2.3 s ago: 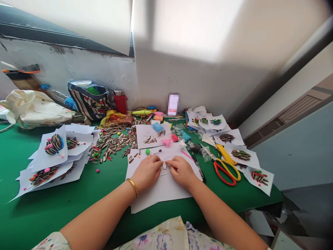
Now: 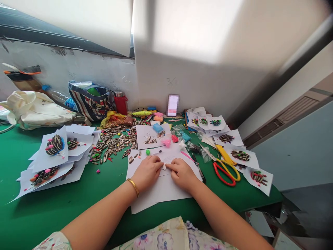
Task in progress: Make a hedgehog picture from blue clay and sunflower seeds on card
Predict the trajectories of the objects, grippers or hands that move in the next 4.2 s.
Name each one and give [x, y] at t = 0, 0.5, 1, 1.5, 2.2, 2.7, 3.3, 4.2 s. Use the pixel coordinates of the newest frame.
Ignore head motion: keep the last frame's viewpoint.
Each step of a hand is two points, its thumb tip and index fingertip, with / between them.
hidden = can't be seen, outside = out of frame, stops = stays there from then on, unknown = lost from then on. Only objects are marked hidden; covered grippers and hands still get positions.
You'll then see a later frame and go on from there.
right hand: [174, 170]/[164, 166] [172, 173]/[164, 167] [175, 169]/[167, 160] [172, 165]/[168, 156] stops

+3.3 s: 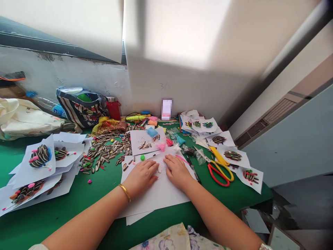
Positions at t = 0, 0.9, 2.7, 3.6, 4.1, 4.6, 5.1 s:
right hand: [168, 168]/[162, 160] [168, 168]/[162, 160] [164, 171]/[170, 180] unknown

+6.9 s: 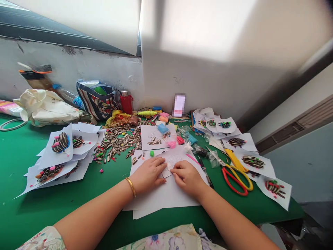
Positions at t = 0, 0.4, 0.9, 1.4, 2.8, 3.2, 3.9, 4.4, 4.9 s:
right hand: [176, 174]/[169, 172] [173, 171]/[176, 171] [167, 170]/[175, 170] [168, 169]/[175, 168] [168, 166]/[175, 167] [170, 161]/[176, 165] [173, 159]/[177, 164] stops

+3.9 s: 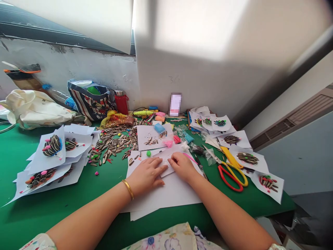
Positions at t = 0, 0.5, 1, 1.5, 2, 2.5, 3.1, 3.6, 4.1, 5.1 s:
right hand: [170, 159]/[174, 164] [171, 158]/[175, 164] [172, 159]/[172, 164] [171, 161]/[168, 165] [171, 161]/[169, 165] [171, 160]/[169, 165] [169, 163]/[170, 163] [165, 167]/[170, 165] [169, 161]/[171, 164] [170, 160]/[171, 164]

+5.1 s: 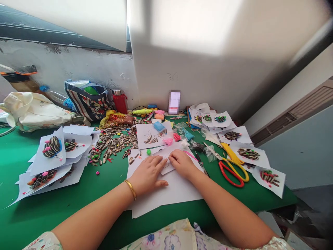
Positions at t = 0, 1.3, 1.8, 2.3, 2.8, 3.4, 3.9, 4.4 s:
left hand: [168, 185]/[168, 161] [168, 185]/[169, 165] [168, 183]/[169, 163] [166, 180]/[165, 169] [166, 183]/[166, 165] [166, 179]/[165, 169] [165, 178]/[164, 167] [163, 177]/[163, 167]
right hand: [170, 157]/[171, 161] [170, 157]/[171, 161] [170, 157]/[171, 161] [165, 167]/[170, 163] [168, 164]/[171, 163] [166, 167]/[170, 163] [167, 166]/[168, 163] [165, 167]/[163, 167]

